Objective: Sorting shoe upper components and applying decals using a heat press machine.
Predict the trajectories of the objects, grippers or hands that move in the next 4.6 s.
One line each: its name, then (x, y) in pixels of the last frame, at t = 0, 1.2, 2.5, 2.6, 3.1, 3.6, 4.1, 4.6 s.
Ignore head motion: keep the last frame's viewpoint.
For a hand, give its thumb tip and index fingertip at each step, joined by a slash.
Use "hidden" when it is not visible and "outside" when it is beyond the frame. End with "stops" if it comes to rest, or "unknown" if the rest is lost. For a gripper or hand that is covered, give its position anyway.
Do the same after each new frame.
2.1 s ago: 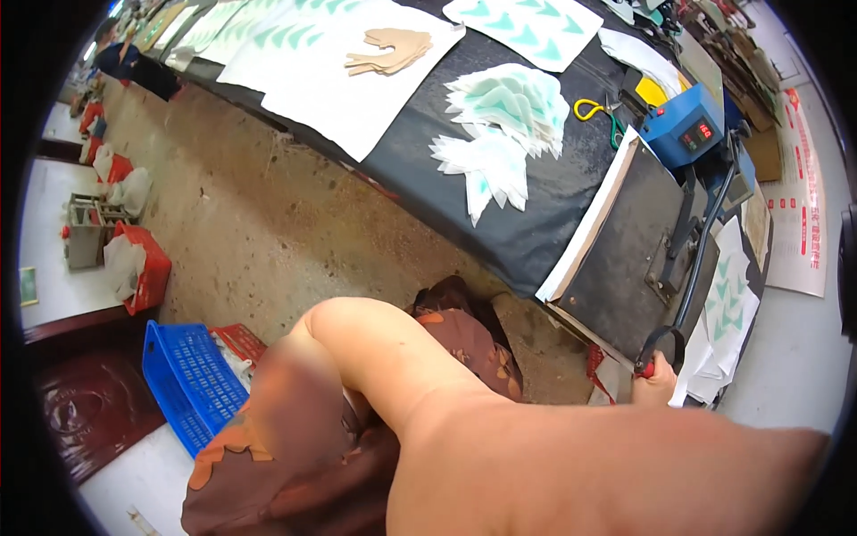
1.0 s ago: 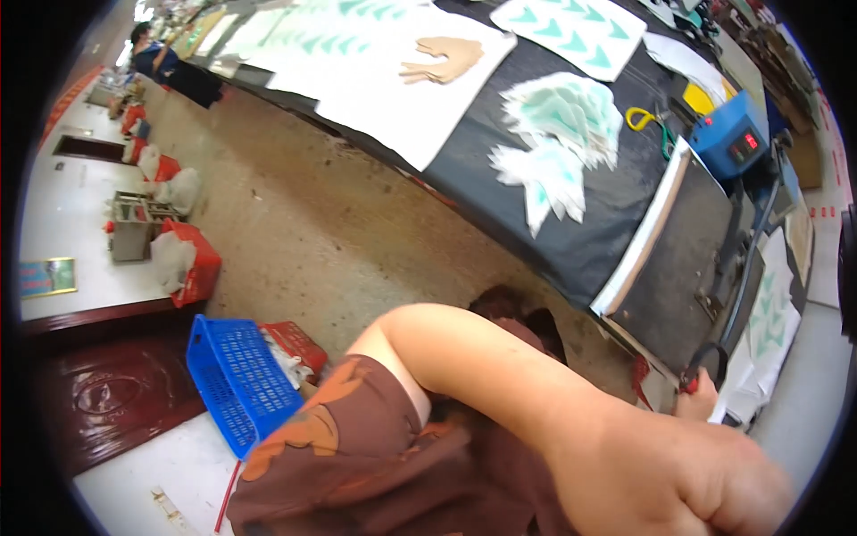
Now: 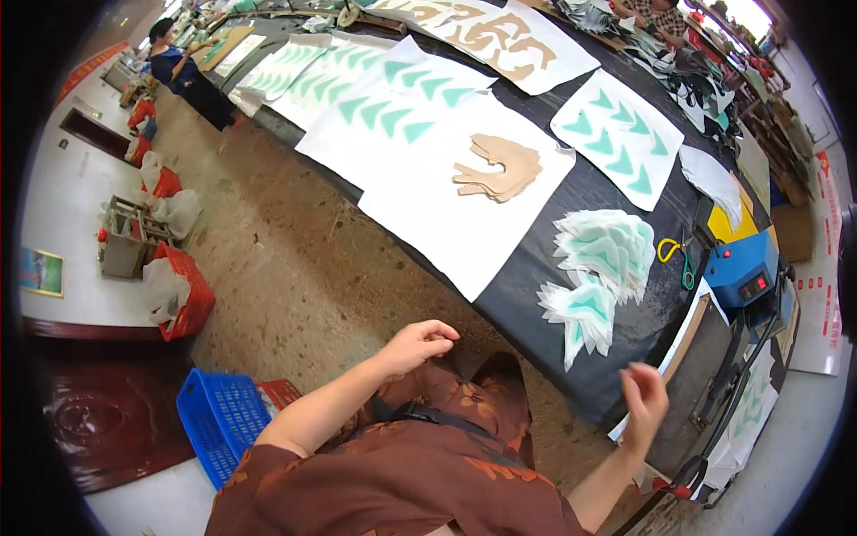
glossy white backing sheet: (520, 48) (493, 29) (448, 157) (445, 166) (440, 157) (357, 181) (340, 206) (346, 211)
left hand: (451, 343)/(457, 339) (356, 259)/(360, 259) (412, 213)/(424, 201) (406, 222)/(418, 210) (370, 232)/(384, 212) (306, 244)/(309, 225) (315, 279)/(315, 263) (307, 265)/(312, 259)
right hand: (627, 378)/(633, 368) (556, 20)/(558, 17) (510, 295)/(516, 289) (511, 285)/(505, 288) (523, 251)/(533, 247) (441, 209)/(445, 206) (433, 228)/(436, 225) (398, 226)/(394, 218)

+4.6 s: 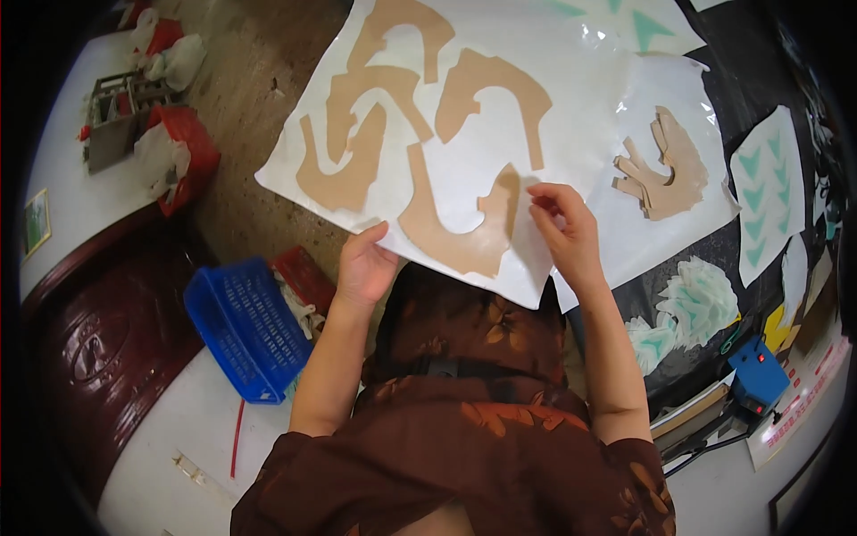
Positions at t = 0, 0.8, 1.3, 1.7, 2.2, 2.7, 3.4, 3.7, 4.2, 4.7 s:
glossy white backing sheet: (449, 134) (451, 137) (460, 121) (456, 125) (459, 116) (476, 99) (480, 109) (472, 109) (474, 120) (467, 118)
tan shoe upper piece: (462, 241) (462, 241) (455, 224) (455, 214) (450, 207) (600, 197) (680, 172) (671, 139) stops
tan shoe upper piece: (493, 76) (493, 76) (493, 76) (493, 76) (493, 76) (493, 76) (493, 76) (493, 76) (497, 57) (494, 55)
left hand: (378, 222)/(380, 194) (425, 227)/(444, 215) (431, 221)/(466, 216) (442, 223)/(467, 215) (447, 248)/(462, 218) (414, 235)/(423, 202) (406, 233)/(411, 209) (416, 224)/(423, 209) (447, 245)/(451, 228) (342, 135)/(360, 134)
right hand: (535, 210)/(534, 194) (513, 265)/(507, 251) (495, 249)/(492, 243) (498, 257)/(501, 246) (487, 260)/(490, 247) (603, 240)/(605, 228) (701, 184)/(703, 168) (671, 157)/(679, 137) (521, 52)/(513, 37) (535, 78)/(533, 72)

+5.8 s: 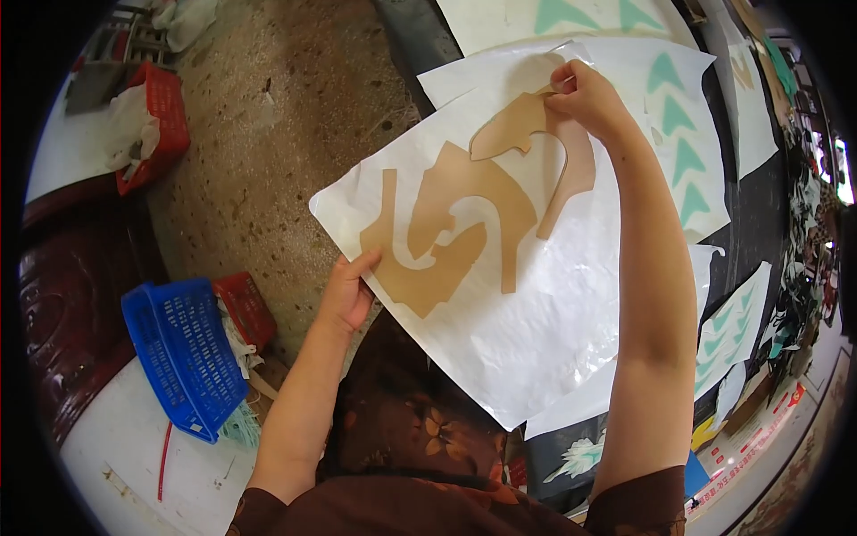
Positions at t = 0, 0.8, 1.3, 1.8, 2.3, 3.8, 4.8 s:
glossy white backing sheet: (502, 234) (502, 227) (496, 218) (500, 234) (491, 263) (546, 216) outside
tan shoe upper piece: (536, 118) (761, 290) (653, 335) (668, 350) hidden hidden hidden
tan shoe upper piece: (569, 134) (758, 298) (653, 340) (670, 354) hidden hidden hidden
tan shoe upper piece: (465, 181) (465, 181) (465, 181) (465, 181) (451, 200) (659, 439) (648, 341)
left hand: (376, 247)/(381, 236) (333, 215)/(346, 211) (327, 208)/(333, 206) (343, 231)/(350, 218) (358, 245)/(371, 227) (333, 137)/(364, 122) unknown
right hand: (552, 98)/(557, 85) (787, 284)/(792, 278) (670, 336)/(669, 333) (550, 241)/(551, 212) (460, 165)/(447, 157) (665, 435)/(670, 427) (662, 333)/(659, 325)

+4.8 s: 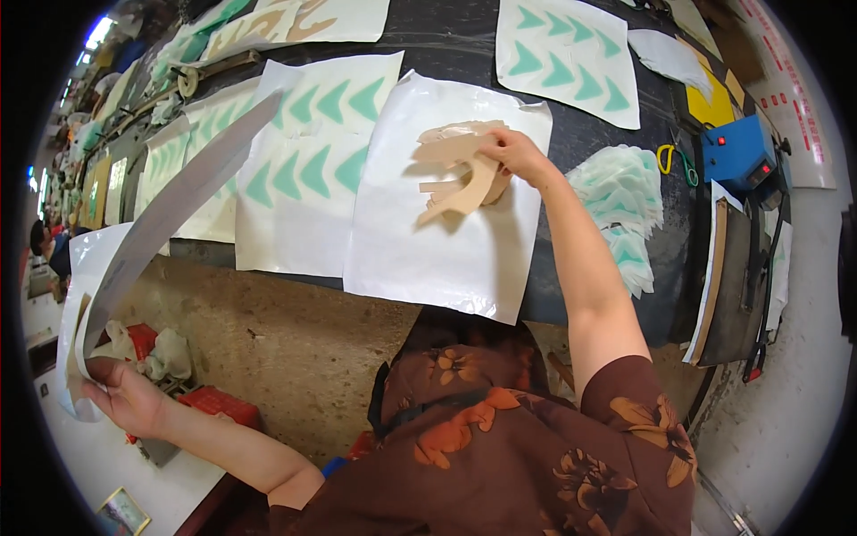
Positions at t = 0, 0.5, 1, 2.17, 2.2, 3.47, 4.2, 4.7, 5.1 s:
heat press lid with lever handle: (734, 284) (734, 284) (734, 284) (734, 284) (734, 284) (706, 268) (748, 279) (782, 290) (782, 290)
glossy white backing sheet: (154, 228) (299, 174) (366, 180) (257, 196) (249, 185) hidden (340, 167) (563, 447) (677, 444)
tan shoe upper piece: (78, 362) (297, 238) (382, 263) (531, 153) (535, 139) (495, 173) stops
left hand: (88, 392)/(76, 373) (288, 271)/(265, 250) (318, 288)/(333, 264) (174, 324)/(177, 297) (162, 332)/(164, 304) unknown
right hand: (479, 149)/(479, 148) (350, 271)/(347, 256) (392, 256)/(392, 258) (559, 173)/(532, 154) (562, 149)/(536, 128) (732, 372)/(740, 370) unknown

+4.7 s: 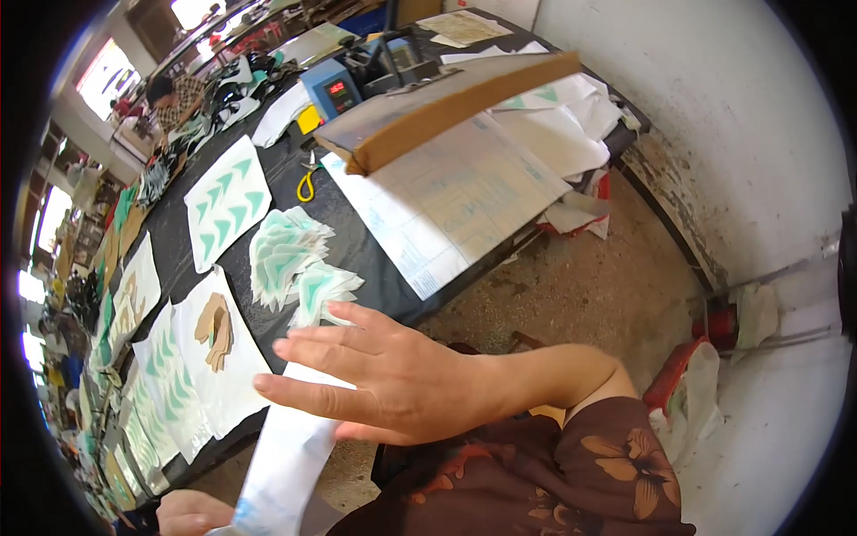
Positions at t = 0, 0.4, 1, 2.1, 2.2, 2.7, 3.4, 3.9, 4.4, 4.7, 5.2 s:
glossy white backing sheet: (288, 462) (441, 388) (666, 175) hidden hidden hidden hidden hidden hidden hidden hidden
white sheet with green chevron decals: (449, 201) (449, 201) (449, 201) (470, 194) (462, 190) (429, 146) (382, 261) (245, 465) (248, 404) (247, 374) (238, 371)
left hand: (188, 526)/(172, 504) (450, 379)/(470, 324) (475, 295)/(475, 285) (403, 267)/(407, 253) (403, 257)/(403, 238) (342, 220)/(341, 215) (230, 342)/(229, 331) outside (197, 482)/(193, 479) (187, 429)/(186, 426) (168, 397)/(171, 396)
right hand: (356, 445)/(270, 379) (511, 352)/(507, 340) (670, 120)/(668, 112) (558, 172)/(553, 159) (555, 164)/(547, 160) (546, 97)/(537, 92) (538, 148)/(523, 122) (303, 274)/(286, 261) (228, 253)/(228, 253) (228, 248)/(231, 250) (213, 268)/(215, 264)

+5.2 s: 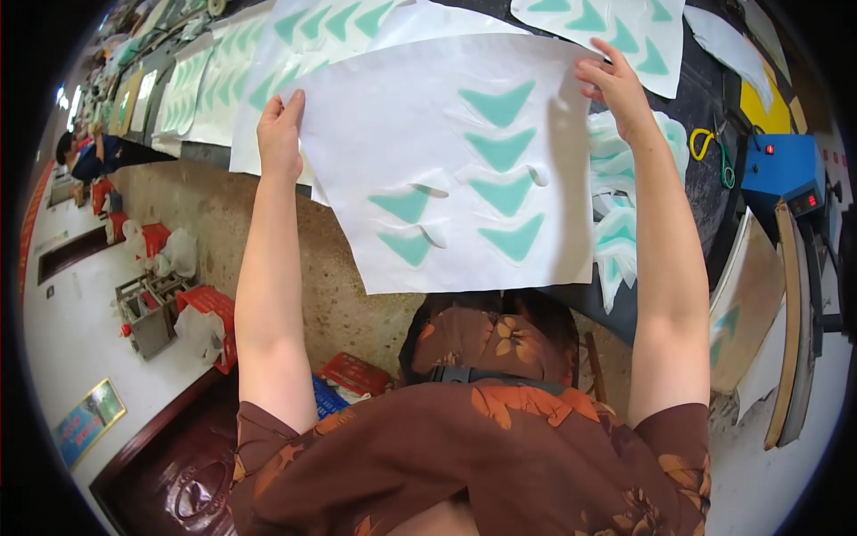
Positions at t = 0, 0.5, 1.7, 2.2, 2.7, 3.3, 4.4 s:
green chevron decals on clear film: (723, 335) (723, 335) (723, 335) (723, 335) (723, 335) (718, 337) (715, 369)
left hand: (299, 93)/(302, 93) (405, 155)/(412, 149) (646, 307)/(647, 301) (659, 339)/(659, 333) (676, 339)/(675, 332) (695, 342)/(712, 318) (724, 348)/(728, 343)
right hand: (584, 62)/(580, 54) (541, 187)/(533, 175) (694, 363)/(701, 363) (680, 356)/(688, 354) (695, 362)/(699, 364) (729, 382)/(734, 380) (720, 413)/(727, 409)

